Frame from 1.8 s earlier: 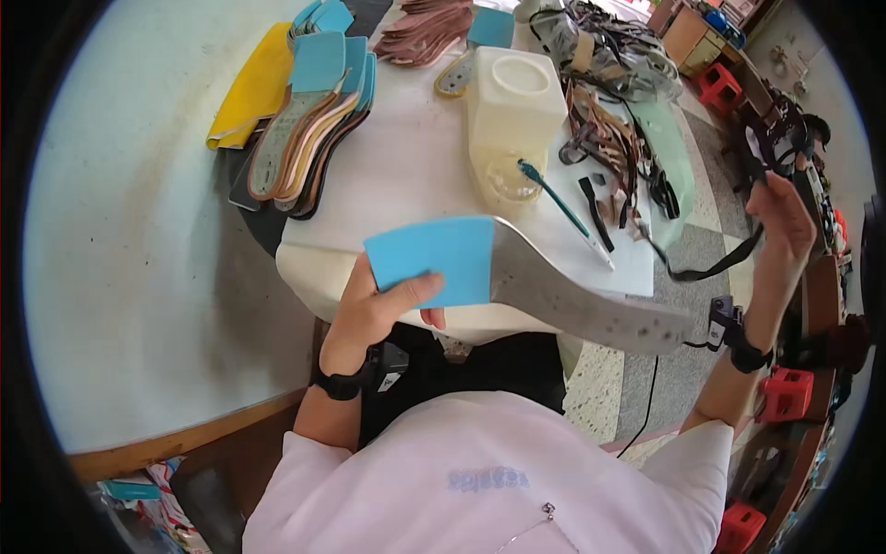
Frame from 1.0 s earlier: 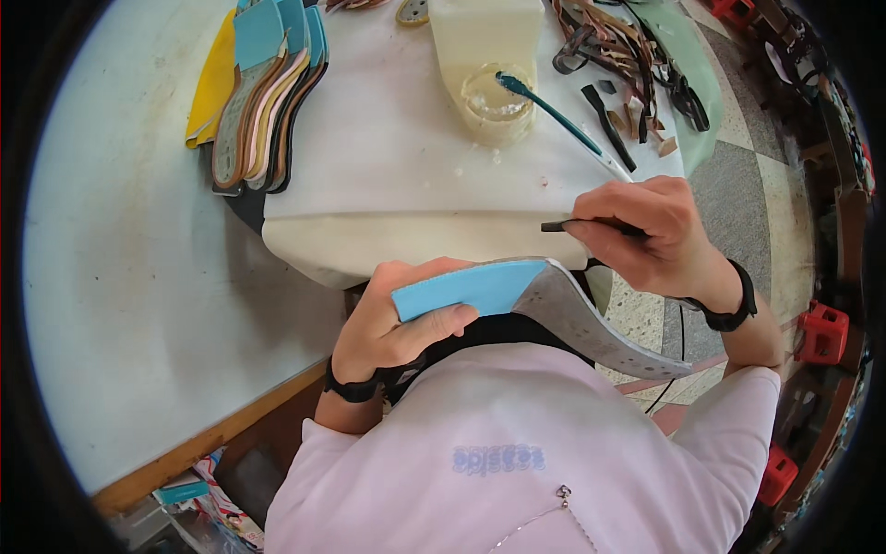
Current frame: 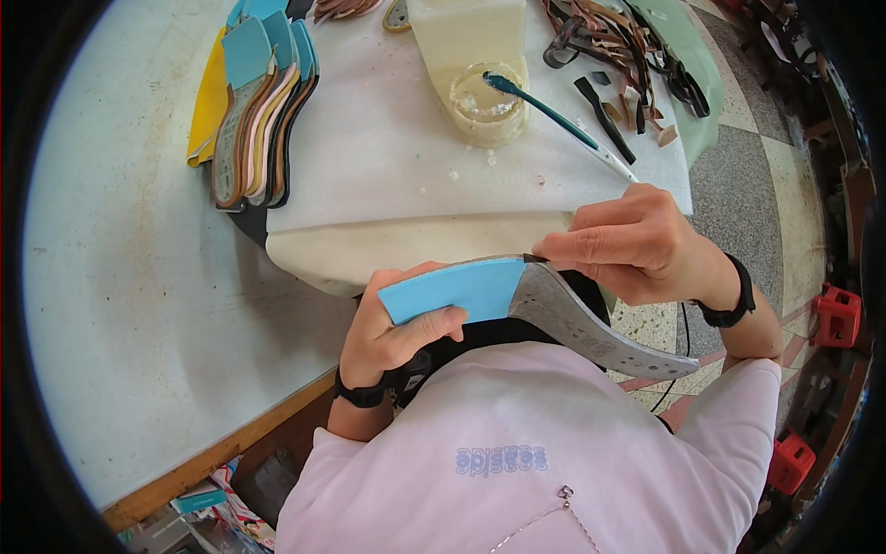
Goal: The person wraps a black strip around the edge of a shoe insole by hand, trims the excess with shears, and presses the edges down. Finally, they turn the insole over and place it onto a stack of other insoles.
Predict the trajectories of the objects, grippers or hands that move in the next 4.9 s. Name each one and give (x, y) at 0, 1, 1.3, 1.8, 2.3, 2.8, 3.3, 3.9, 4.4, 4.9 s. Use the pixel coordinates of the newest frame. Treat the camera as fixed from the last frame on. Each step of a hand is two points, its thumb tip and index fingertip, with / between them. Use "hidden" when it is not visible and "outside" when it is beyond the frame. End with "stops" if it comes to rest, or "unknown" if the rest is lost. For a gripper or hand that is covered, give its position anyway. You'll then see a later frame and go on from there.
grey insole with blue toe section: (540, 295) (540, 293) (539, 294) (539, 290) (571, 308) (565, 276) (574, 285) (577, 295) (573, 298) (567, 299)
black edging strip: (534, 258) (547, 257) (600, 230) (536, 255) (556, 274) (534, 256) (545, 263) (588, 261) (557, 277) (551, 277)
left hand: (462, 309)/(468, 292) (466, 312)/(474, 285) (466, 313)/(474, 284) (473, 320)/(483, 282) (514, 366)/(519, 300) (547, 290)/(538, 268) (535, 276)/(544, 254) (519, 290)/(537, 267) (510, 296)/(528, 277) (500, 295)/(522, 267)
right hand: (576, 266)/(552, 253) (561, 256)/(567, 261) (556, 264)/(553, 261) (560, 256)/(560, 254) (584, 271)/(586, 262) (584, 265)/(589, 251) (573, 262)/(585, 246) (610, 261)/(579, 268) (605, 271)/(605, 267) (615, 267)/(605, 269)

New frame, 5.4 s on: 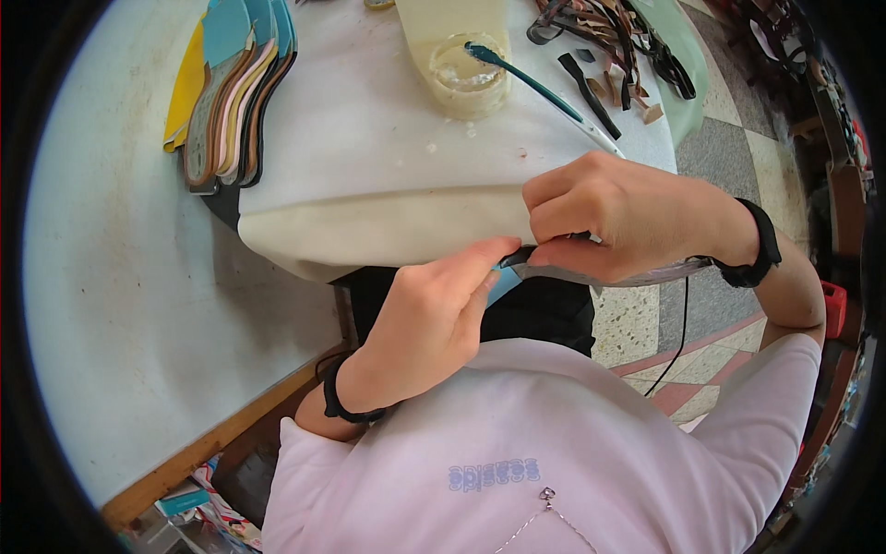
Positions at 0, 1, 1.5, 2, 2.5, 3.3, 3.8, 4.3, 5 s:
grey insole with blue toe section: (540, 271) (583, 267) (572, 269) (540, 240) (519, 242) (499, 222) (518, 202) (526, 185) (535, 208)
black edging strip: (521, 255) (560, 225) (550, 238) (542, 214) (532, 221) (528, 207) (538, 190) (533, 170) (545, 189)
left hand: (480, 278)/(507, 244) (536, 251)/(544, 218) (520, 238)/(529, 230) (483, 223)/(484, 212) (468, 229)/(472, 217) (473, 235)/(476, 212) (488, 230)/(493, 196) (493, 208)/(494, 179) (482, 214)/(483, 197)
right hand: (557, 263)/(579, 248) (596, 230)/(614, 208) (588, 240)/(606, 226) (639, 208)/(614, 201) (630, 231)/(647, 224) (579, 226)/(620, 230) (592, 209)/(598, 195) (593, 201)/(600, 183) (608, 213)/(604, 187)

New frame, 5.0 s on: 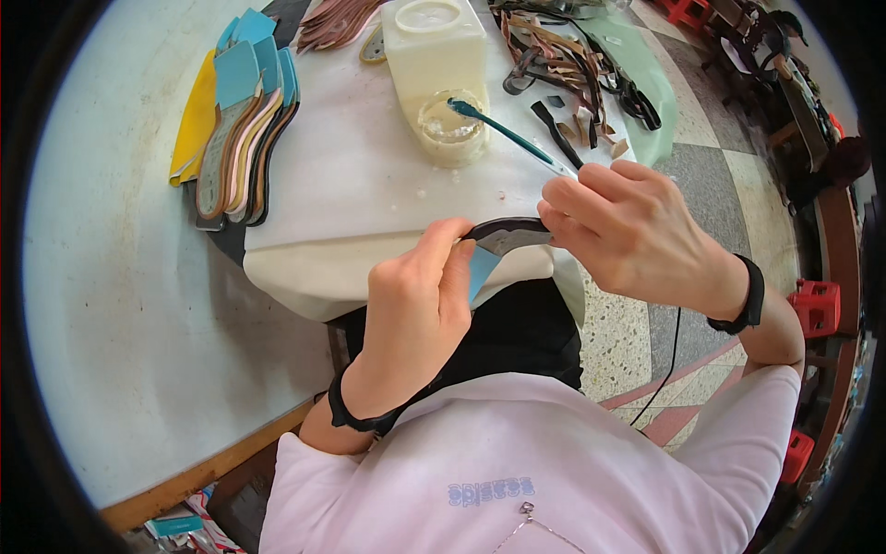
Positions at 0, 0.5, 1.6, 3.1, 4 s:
grey insole with blue toe section: (509, 240) (506, 241) (513, 259) (493, 334) (488, 337)
black edging strip: (518, 223) (525, 228) (517, 244) (528, 302) (526, 312)
left hand: (465, 247)/(465, 233) (468, 256)/(468, 239) (490, 260)/(495, 243) (482, 330)/(502, 299) (479, 328)/(496, 315)
right hand: (575, 240)/(568, 217) (577, 234)/(598, 229) (563, 245)/(582, 246) (606, 270)/(582, 282) (597, 291)/(598, 293)

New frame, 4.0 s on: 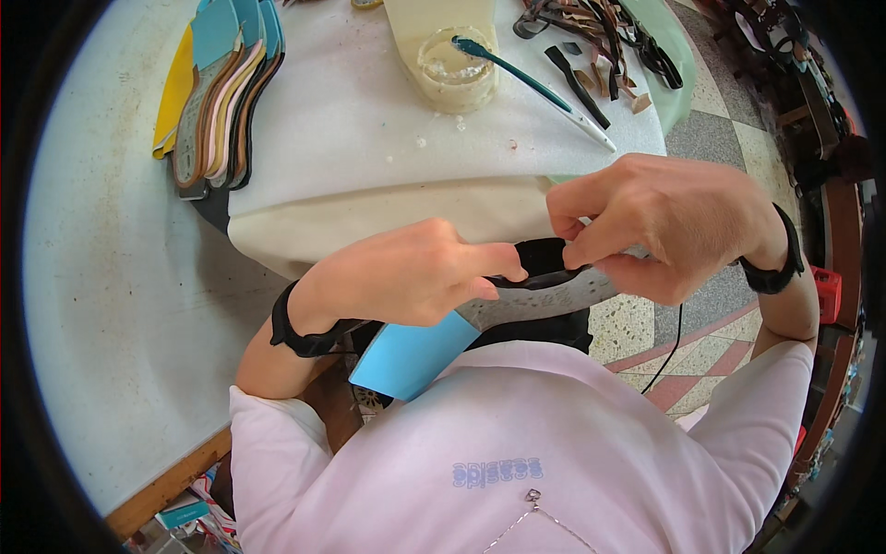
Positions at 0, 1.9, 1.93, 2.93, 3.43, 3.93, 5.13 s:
grey insole with blue toe section: (501, 306) (530, 266) (529, 267) (498, 299) (497, 299) (494, 307) (482, 314)
black edging strip: (545, 278) (537, 230) (534, 231) (541, 251) (541, 255) (534, 265) (534, 271)
left hand: (490, 296)/(510, 280) (527, 243)/(533, 222) (526, 246)/(532, 224) (487, 292)/(481, 270) (482, 292)/(473, 273) (467, 301)/(458, 283) (455, 311)/(452, 288)
right hand: (627, 259)/(628, 261) (575, 237)/(584, 226) (575, 238)/(583, 227) (604, 215)/(601, 214) (614, 217)/(605, 222) (610, 224)/(589, 235) (631, 237)/(594, 252)

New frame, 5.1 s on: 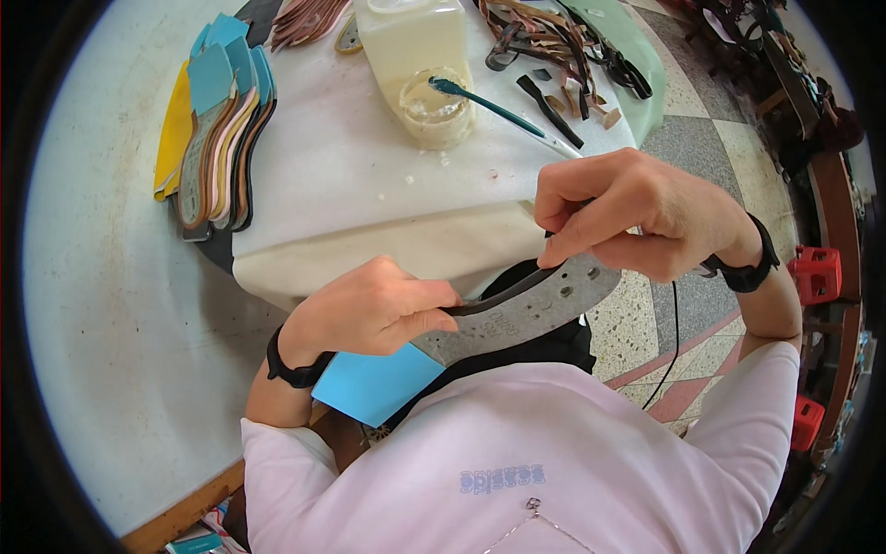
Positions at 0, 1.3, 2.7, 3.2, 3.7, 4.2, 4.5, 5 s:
grey insole with blue toe section: (473, 332) (466, 324) (451, 323) (453, 321) (453, 313) (449, 311) (435, 325) (422, 327)
black edging strip: (518, 288) (513, 266) (481, 249) (475, 247) (468, 238) (470, 234) (476, 249) (459, 248)
left hand: (450, 334)/(445, 312) (434, 327)/(427, 313) (453, 305)/(462, 295) (448, 313)/(458, 296) (457, 279)/(457, 273) (460, 260)/(462, 258) (455, 279)/(457, 277) (436, 285)/(441, 281)
right hand: (604, 246)/(569, 264) (592, 239)/(550, 243) (520, 228)/(491, 221) (510, 231)/(480, 226) (498, 231)/(468, 226) (492, 243)/(464, 234) (493, 252)/(472, 243) (507, 235)/(478, 230)

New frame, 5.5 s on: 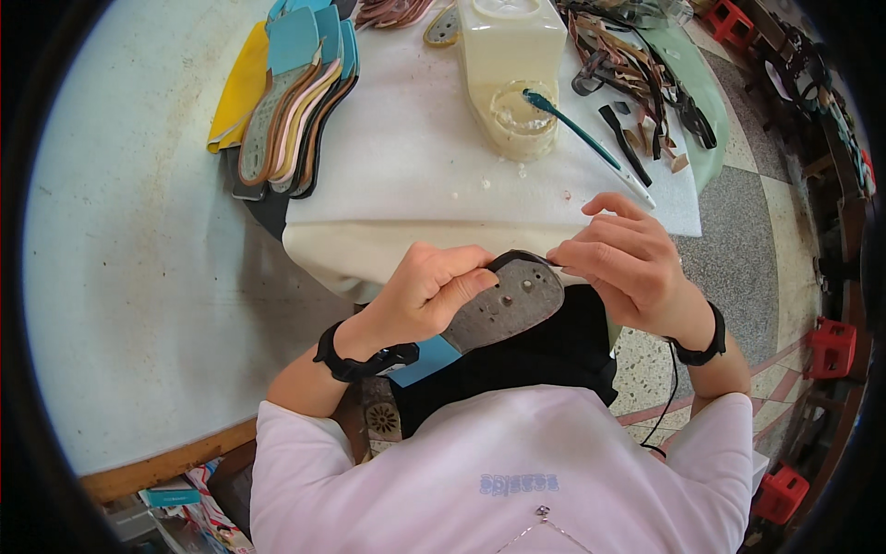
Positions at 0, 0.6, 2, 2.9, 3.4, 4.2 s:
grey insole with blue toe section: (473, 321) (454, 308) (385, 282) (405, 324) (414, 320) (425, 323)
black edging strip: (519, 255) (487, 242) (360, 161) (375, 191) (386, 186) (391, 191)
left hand: (493, 278)/(493, 276) (459, 267)/(463, 263) (351, 208)/(360, 237) (365, 227)/(377, 253) (375, 227)/(387, 251) (384, 224)/(390, 255)
right hand: (588, 266)/(562, 258) (559, 271)/(528, 256) (446, 242)/(413, 214) (441, 271)/(417, 242) (450, 287)/(433, 240) (458, 297)/(445, 249)

